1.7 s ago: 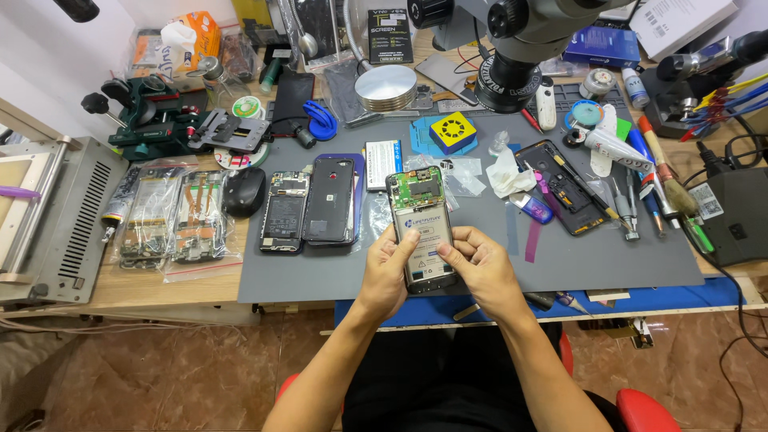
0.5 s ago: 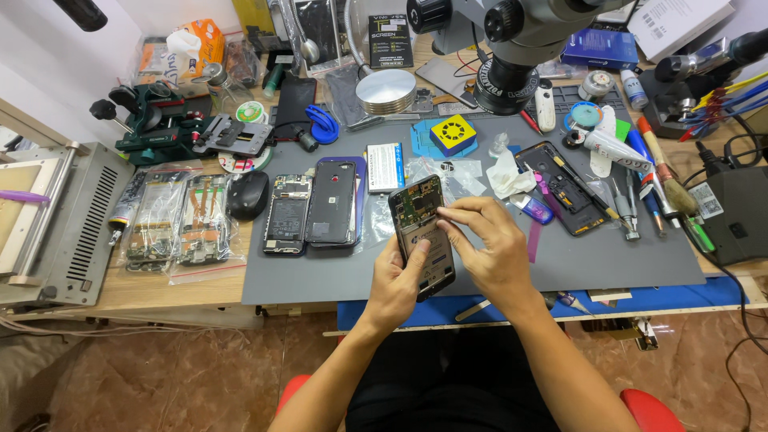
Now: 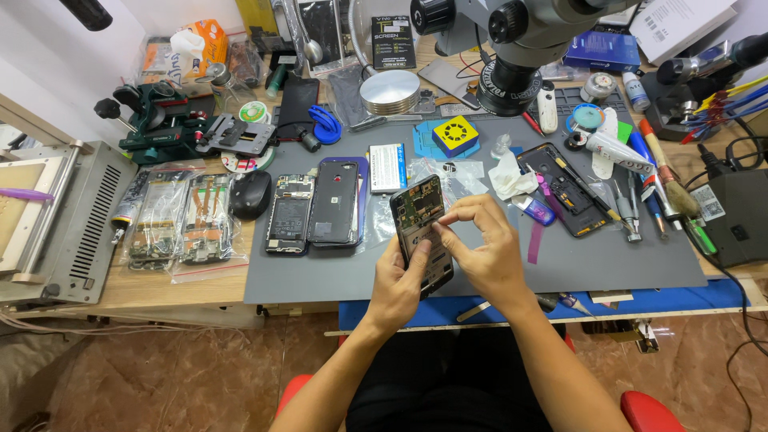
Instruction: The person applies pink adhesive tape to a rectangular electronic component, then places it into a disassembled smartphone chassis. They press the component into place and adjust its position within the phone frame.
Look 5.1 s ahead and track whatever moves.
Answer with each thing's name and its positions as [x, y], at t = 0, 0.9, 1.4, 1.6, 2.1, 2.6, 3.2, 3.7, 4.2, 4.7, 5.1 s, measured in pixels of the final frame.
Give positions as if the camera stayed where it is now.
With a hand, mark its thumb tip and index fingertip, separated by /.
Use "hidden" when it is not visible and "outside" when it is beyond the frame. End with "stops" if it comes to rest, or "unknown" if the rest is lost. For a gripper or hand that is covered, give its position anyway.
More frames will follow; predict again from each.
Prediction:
left hand: [426, 242]/[434, 220] [421, 241]/[430, 227] [425, 237]/[436, 226] [423, 238]/[433, 227] [420, 243]/[433, 220] [409, 238]/[426, 216] [411, 235]/[431, 222] [411, 232]/[426, 217] [420, 235]/[432, 217] [417, 239]/[427, 211] [415, 240]/[422, 214]
right hand: [436, 225]/[444, 222] [426, 232]/[430, 229] [431, 234]/[429, 231] [437, 227]/[439, 221] [422, 236]/[428, 231] [431, 230]/[433, 221] [424, 234]/[428, 234] [424, 232]/[428, 226] [429, 234]/[450, 188] [428, 239]/[433, 225] [430, 237]/[432, 235]

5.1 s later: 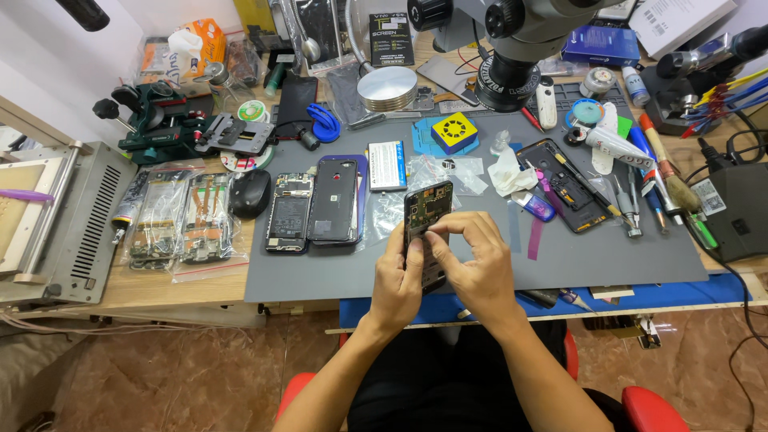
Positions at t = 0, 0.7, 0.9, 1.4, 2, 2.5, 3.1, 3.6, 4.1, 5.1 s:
open smartphone with green circuit board and silver battery: [427, 239] [424, 238] [425, 239] [424, 239] [423, 238] [427, 239] [424, 242] [430, 245] [428, 243] [452, 236]
left hand: [415, 237]/[422, 211] [413, 235]/[423, 207] [413, 237]/[423, 211] [409, 239]/[416, 216] [410, 235]/[417, 210] [414, 238]/[424, 213] [412, 233]/[425, 213] [416, 237]/[427, 214] [407, 229]/[423, 211] [423, 237]/[432, 225]
right hand: [429, 234]/[432, 231] [436, 232]/[436, 218] [424, 238]/[430, 227] [420, 244]/[427, 244] [422, 237]/[421, 243] [428, 231]/[431, 234] [445, 222]/[460, 216] [428, 228]/[453, 187] [427, 235]/[431, 220] [466, 269]/[456, 212]

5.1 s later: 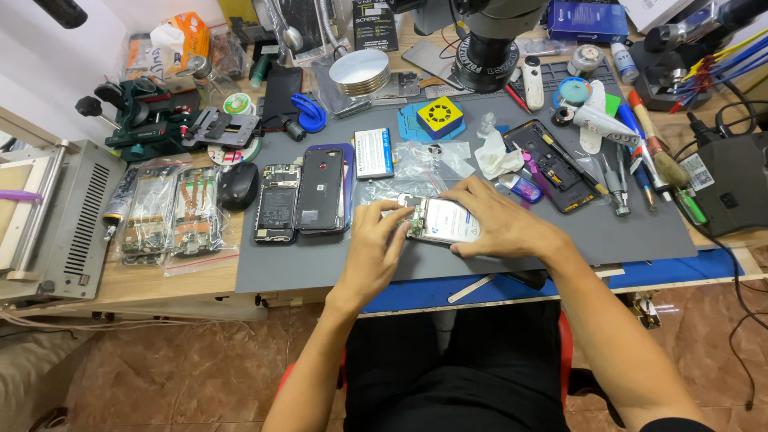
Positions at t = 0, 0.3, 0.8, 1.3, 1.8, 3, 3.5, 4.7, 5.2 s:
left hand: [407, 223]/[416, 211] [415, 224]/[420, 225] [418, 223]/[418, 224] [420, 221]/[415, 227] [420, 220]/[415, 226] [419, 217]/[415, 222] [416, 217]/[412, 222] [396, 212]/[404, 202] [394, 212]/[400, 199]
right hand: [452, 254]/[442, 197] [453, 253]/[441, 207] [428, 231]/[431, 226] [424, 227]/[428, 227] [425, 228]/[427, 225] [424, 225]/[426, 221] [427, 236]/[425, 229] [486, 167]/[482, 160] [488, 164]/[485, 154]

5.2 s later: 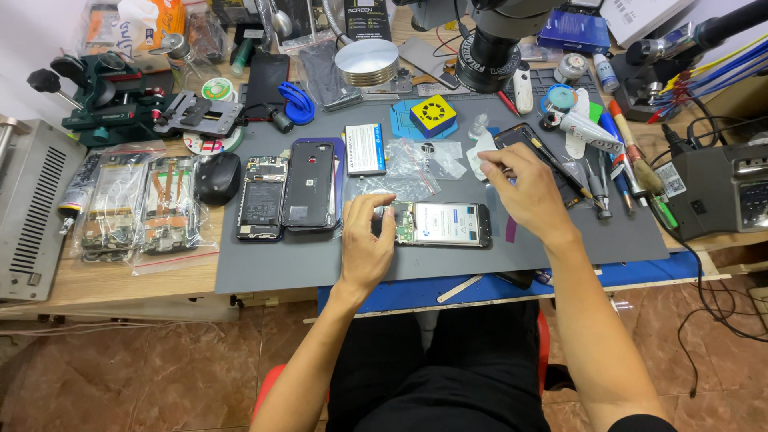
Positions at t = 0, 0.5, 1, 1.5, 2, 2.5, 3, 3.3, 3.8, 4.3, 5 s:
open smartphone with green circuit board and silver battery: [432, 224] [432, 224] [429, 225] [427, 224] [433, 213] [401, 206] [402, 210] [398, 211] [401, 216] stops
left hand: [389, 210]/[396, 197] [389, 210]/[394, 198] [385, 210]/[391, 198] [377, 208]/[382, 193] [360, 209]/[340, 183] [392, 208]/[394, 187] [401, 207]/[405, 189] [390, 204]/[400, 188] [391, 207]/[403, 193] [388, 208]/[402, 189] [396, 209]/[402, 182]
right hand: [484, 164]/[480, 154] [465, 184]/[463, 169] [491, 171]/[486, 173] [439, 241]/[448, 197] [448, 204]/[445, 200] [430, 189]/[433, 175] [400, 199]/[405, 197] [403, 197]/[406, 187] [404, 204]/[416, 165] [404, 204]/[417, 168] [408, 202]/[422, 173]

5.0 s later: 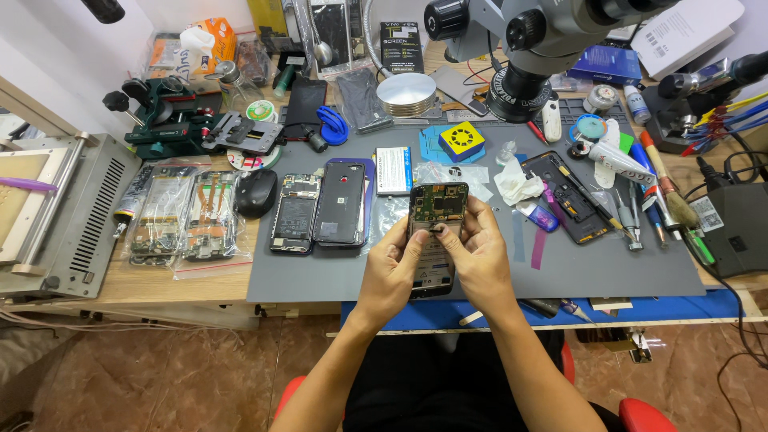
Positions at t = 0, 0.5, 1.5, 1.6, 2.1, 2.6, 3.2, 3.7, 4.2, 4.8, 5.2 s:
open smartphone with green circuit board and silver battery: [434, 240] [433, 241] [436, 243] [433, 243] [433, 243] [439, 243] [439, 253] [434, 262] stops
left hand: [426, 231]/[433, 205] [423, 231]/[432, 214] [420, 233]/[432, 221] [420, 229]/[433, 216] [418, 234]/[427, 218] [425, 241]/[432, 222] [433, 247]/[434, 228] [430, 242]/[437, 232] [428, 245]/[435, 235] [425, 242]/[435, 235] [423, 240]/[434, 233]
right hand: [438, 224]/[452, 197] [436, 231]/[451, 201] [433, 232]/[448, 201] [437, 229]/[446, 196] [433, 225]/[446, 198] [440, 225]/[451, 201] [441, 231]/[451, 208] [441, 239]/[462, 174] [438, 240]/[451, 174] [437, 238]/[459, 166] [435, 237]/[457, 165]

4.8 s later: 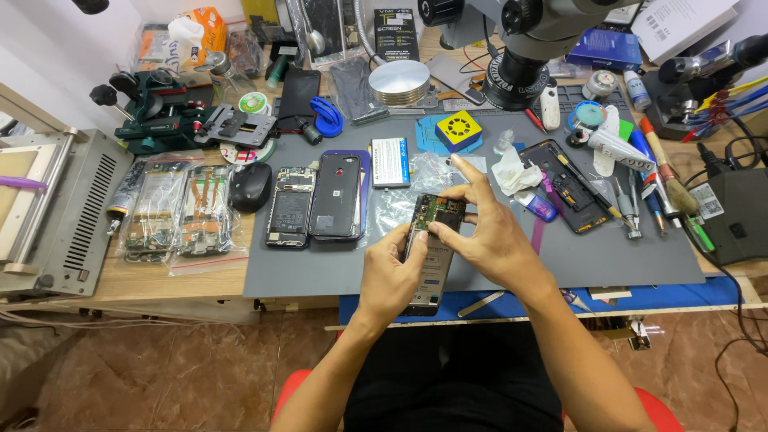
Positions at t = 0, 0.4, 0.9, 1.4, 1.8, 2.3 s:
open smartphone with green circuit board and silver battery: [431, 254] [427, 252] [417, 238] [414, 239] [413, 240] [430, 230]
left hand: [421, 234]/[431, 227] [419, 233]/[430, 225] [395, 220]/[410, 217] [392, 225]/[406, 225] [392, 224]/[403, 222] [422, 231]/[417, 199]
right hand: [434, 230]/[454, 157] [431, 230]/[452, 156] [444, 238]/[456, 200] [432, 251]/[435, 225] [430, 251]/[431, 223] [449, 233]/[448, 211]

